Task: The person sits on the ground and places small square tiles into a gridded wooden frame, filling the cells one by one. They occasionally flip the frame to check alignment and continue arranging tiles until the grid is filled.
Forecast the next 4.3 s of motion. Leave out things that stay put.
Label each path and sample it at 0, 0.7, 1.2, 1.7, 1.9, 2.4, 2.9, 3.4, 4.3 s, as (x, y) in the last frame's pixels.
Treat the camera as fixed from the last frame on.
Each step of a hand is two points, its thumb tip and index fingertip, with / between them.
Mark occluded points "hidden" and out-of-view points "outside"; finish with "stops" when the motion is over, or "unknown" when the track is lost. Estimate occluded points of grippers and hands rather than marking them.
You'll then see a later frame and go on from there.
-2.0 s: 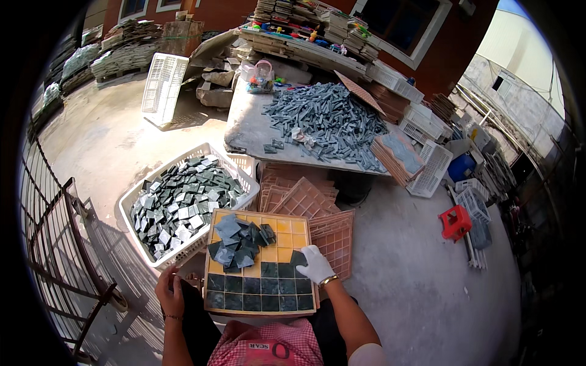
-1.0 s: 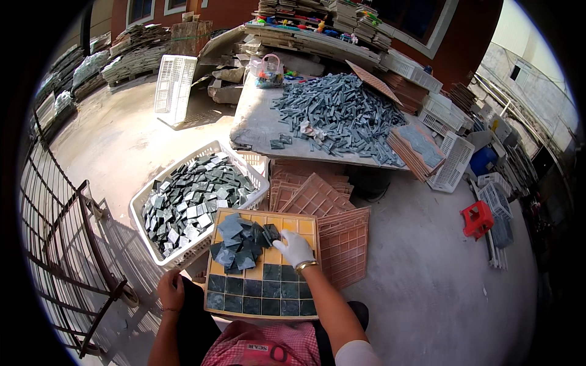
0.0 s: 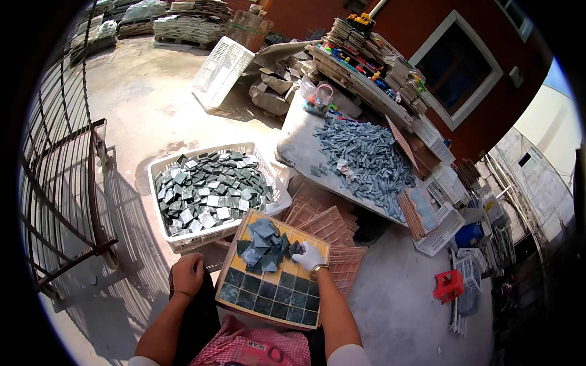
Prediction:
dark green square tile: (298, 249) (306, 268) stops
dark green square tile: (293, 247) (293, 247) (293, 247) (293, 247) (295, 252) (320, 272) (331, 296) (323, 263) (320, 261)
right hand: (293, 256)/(300, 248) (307, 274)/(308, 262) (305, 272)/(303, 265) (304, 272)/(307, 272) (297, 257)/(305, 251) (324, 276)/(315, 267) (339, 303)/(319, 289) (322, 270)/(323, 257) (284, 257)/(291, 247)

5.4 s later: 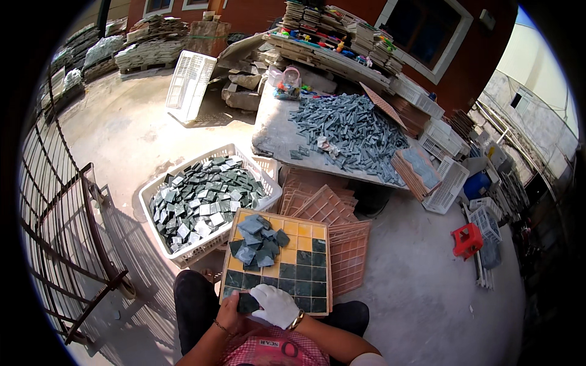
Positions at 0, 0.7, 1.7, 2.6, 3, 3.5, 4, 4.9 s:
dark green square tile: (247, 303) (219, 280) (222, 280) (224, 281) (224, 280) (237, 285) (275, 266) (305, 233)
dark green square tile: (281, 238) (281, 238) (282, 238) (304, 242) stops
left hand: (234, 290)/(249, 293) (204, 268)/(225, 269) (209, 268)/(229, 270) (210, 269)/(231, 272) (211, 269)/(231, 270) (222, 271)/(244, 274) (231, 276)/(253, 282) (219, 275)/(240, 281)
right hand: (256, 312)/(255, 292) (327, 241)/(328, 230) (285, 245)/(291, 233) (307, 244)/(309, 236) (312, 244)/(312, 237) (247, 293)/(248, 274) (286, 274)/(278, 270) (307, 235)/(307, 230)

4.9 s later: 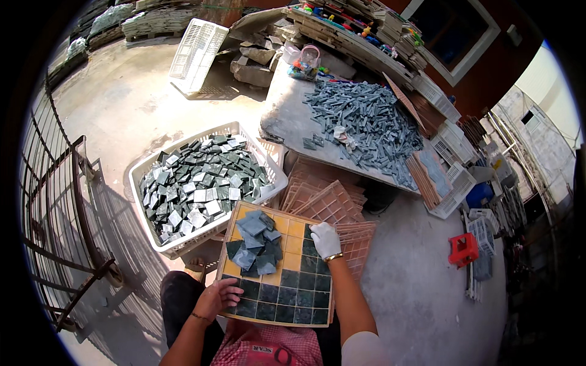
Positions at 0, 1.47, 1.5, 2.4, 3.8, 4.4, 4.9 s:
dark green square tile: hidden hidden hidden (277, 242) (291, 242) stops
dark green square tile: hidden (258, 270) (258, 270) (258, 270) (258, 270) (239, 291) (258, 292)
left hand: (213, 276)/(235, 282) (227, 286)/(242, 284) (227, 286)/(242, 283) (229, 286)/(242, 284) (232, 285)/(243, 282) (231, 284)/(246, 286) (234, 292)/(252, 291)
right hand: (312, 234)/(312, 228) (303, 250)/(300, 243) (303, 249)/(300, 243) (272, 250)/(282, 243) (289, 248)/(295, 245) (245, 305)/(248, 295) (259, 300)/(264, 280)

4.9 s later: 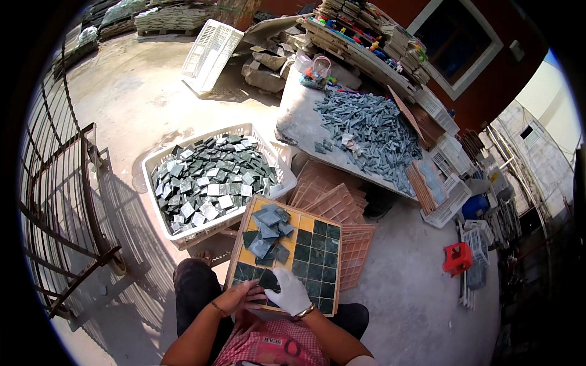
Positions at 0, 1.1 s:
dark green square tile: (269, 281) (306, 223)
left hand: (247, 280)/(262, 282) (246, 278)/(255, 271)
right hand: (269, 289)/(275, 270) (304, 249)/(311, 233)

